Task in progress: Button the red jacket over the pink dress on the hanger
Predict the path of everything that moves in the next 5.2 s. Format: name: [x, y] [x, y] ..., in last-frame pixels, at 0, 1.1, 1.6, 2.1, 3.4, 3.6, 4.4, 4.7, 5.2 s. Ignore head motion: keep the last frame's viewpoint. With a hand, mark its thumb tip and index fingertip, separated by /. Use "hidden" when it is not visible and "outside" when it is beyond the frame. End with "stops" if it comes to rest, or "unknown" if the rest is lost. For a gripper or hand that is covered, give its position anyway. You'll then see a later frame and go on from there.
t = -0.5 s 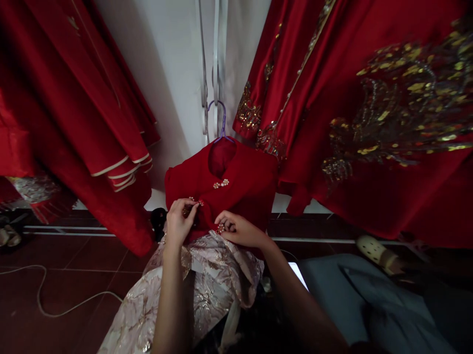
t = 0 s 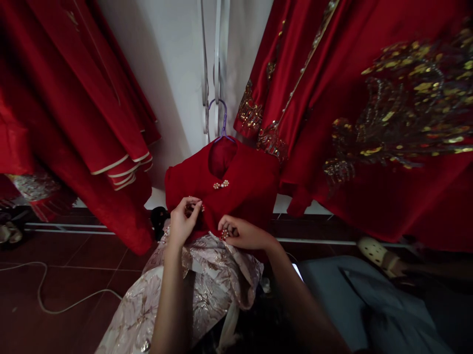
red jacket with flower clasps: [222, 191] [229, 193] [223, 195] [222, 177] [163, 228] stops
pink brocade dress: [205, 286] [205, 286] [205, 286] [205, 286] [201, 269] [203, 268] [201, 270] [206, 280] [211, 278]
left hand: [201, 205]/[199, 202] [230, 186]/[228, 182] [228, 187]/[229, 189] [182, 179]/[181, 158] [164, 173]/[170, 164] [180, 165]/[185, 167] [175, 189]/[175, 199] [220, 190]/[221, 189] [230, 207]/[230, 206]
right hand: [229, 242]/[221, 233] [251, 248]/[245, 237] [235, 255]/[234, 246] [214, 176]/[238, 169] [269, 159]/[273, 167] [275, 159]/[271, 164] [298, 190]/[294, 191] [271, 206]/[265, 203] [299, 168]/[293, 171]

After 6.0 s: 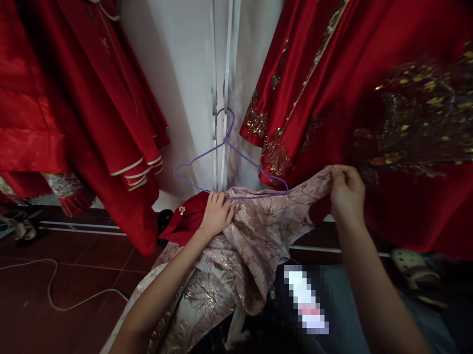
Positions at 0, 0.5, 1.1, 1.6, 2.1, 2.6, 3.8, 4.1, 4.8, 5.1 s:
red jacket with flower clasps: [186, 216] [186, 216] [186, 216] [186, 216] [186, 216] [186, 216] [189, 213] [238, 191] [244, 189] [225, 195]
purple hanger: [227, 149] [227, 149] [239, 146] [240, 146] [240, 146] [240, 146] [238, 147] [234, 148] [230, 145] [230, 145]
left hand: [235, 207]/[233, 207] [249, 211]/[247, 208] [196, 190]/[195, 193] [183, 187]/[185, 188] [184, 183]/[187, 184] [185, 182]/[193, 183] [176, 183]/[176, 185] [202, 149]/[199, 160] [205, 166]/[203, 167] [202, 167]/[204, 167]
right hand: [334, 169]/[330, 171] [292, 159]/[289, 161] [283, 157]/[288, 164] [286, 155]/[291, 161] [286, 157]/[290, 162] [283, 160]/[287, 166] [281, 162]/[285, 168] [279, 170]/[285, 177] [239, 182]/[244, 188] [227, 181]/[221, 186]

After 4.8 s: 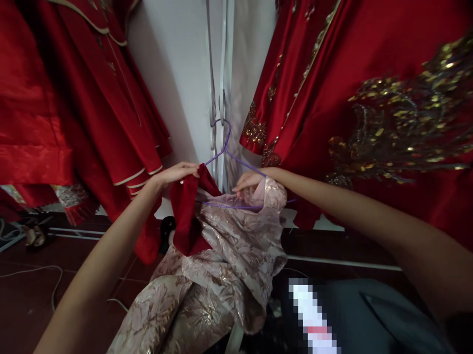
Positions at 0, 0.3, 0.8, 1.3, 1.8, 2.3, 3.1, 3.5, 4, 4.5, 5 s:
red jacket with flower clasps: [188, 206] [187, 207] [211, 184] [221, 178] [229, 182] [233, 192] [225, 199] [225, 203] [223, 205] [225, 204] [227, 202]
left hand: [199, 175]/[197, 176] [196, 176]/[199, 175] [199, 173]/[197, 178] [195, 173]/[191, 176] [204, 187]/[204, 184] [198, 184]/[197, 179] [226, 210]/[224, 202] [220, 214]/[214, 210] [221, 217]/[221, 212] [230, 215]/[229, 214] [236, 211]/[234, 209]
right hand: [233, 190]/[239, 196] [220, 190]/[216, 194] [250, 158]/[243, 150] [302, 161]/[296, 157] [268, 178]/[271, 182] [211, 211]/[215, 213] [231, 208]/[232, 200] [231, 214]/[228, 205] [228, 213]/[226, 210] [234, 210]/[230, 204] [237, 207]/[234, 199]

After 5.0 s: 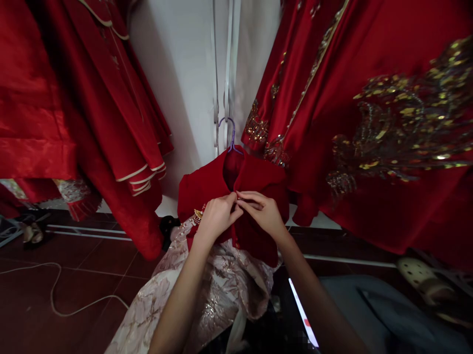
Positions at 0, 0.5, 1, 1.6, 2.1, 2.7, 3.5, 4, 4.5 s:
left hand: [239, 208]/[238, 206] [240, 204]/[239, 204] [232, 215]/[238, 219] [219, 212]/[225, 206] [201, 215]/[204, 212] [204, 213]/[204, 207] [205, 211]/[205, 208] [202, 214]/[203, 210] [207, 245]/[207, 231]
right hand: [241, 204]/[237, 195] [239, 202]/[234, 192] [257, 225]/[252, 217] [264, 230]/[261, 220] [265, 224]/[257, 221] [210, 211]/[205, 205] [212, 210]/[207, 206] [207, 209]/[203, 206] [243, 226]/[239, 226]

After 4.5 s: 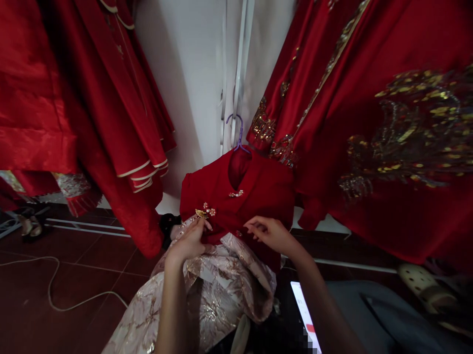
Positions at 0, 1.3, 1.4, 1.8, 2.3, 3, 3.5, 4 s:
left hand: [212, 248]/[211, 232] [206, 220]/[207, 215] [211, 221]/[212, 214] [222, 224]/[224, 217] [220, 222]/[220, 220] [224, 226]/[224, 221] [223, 228]/[225, 225] [204, 220]/[201, 216]
right hand: [250, 228]/[245, 229] [245, 222]/[247, 216] [243, 219]/[247, 215] [227, 223]/[230, 219] [229, 223]/[226, 219] [229, 223]/[226, 220] [229, 224]/[225, 222] [258, 207]/[257, 204]

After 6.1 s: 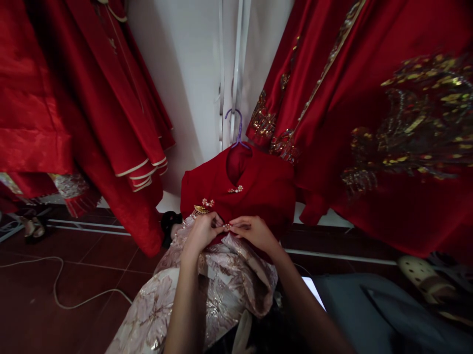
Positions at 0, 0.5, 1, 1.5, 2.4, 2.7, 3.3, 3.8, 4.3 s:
red jacket with flower clasps: [237, 196] [237, 196] [237, 197] [237, 197] [242, 199] [242, 198] [240, 196] [239, 182] [240, 190]
left hand: [228, 229]/[223, 228] [226, 228]/[224, 227] [211, 207]/[212, 208] [208, 205]/[211, 204] [243, 195]/[243, 193] [242, 194]/[243, 193] [222, 185]/[225, 175] [183, 177]/[185, 168] [184, 207]/[184, 205]
right hand: [232, 228]/[229, 226] [231, 231]/[228, 225] [232, 232]/[231, 228] [229, 241]/[228, 237] [250, 260]/[244, 254] [251, 259]/[245, 254] [230, 185]/[228, 184] [249, 171]/[258, 171] [293, 175]/[297, 189]

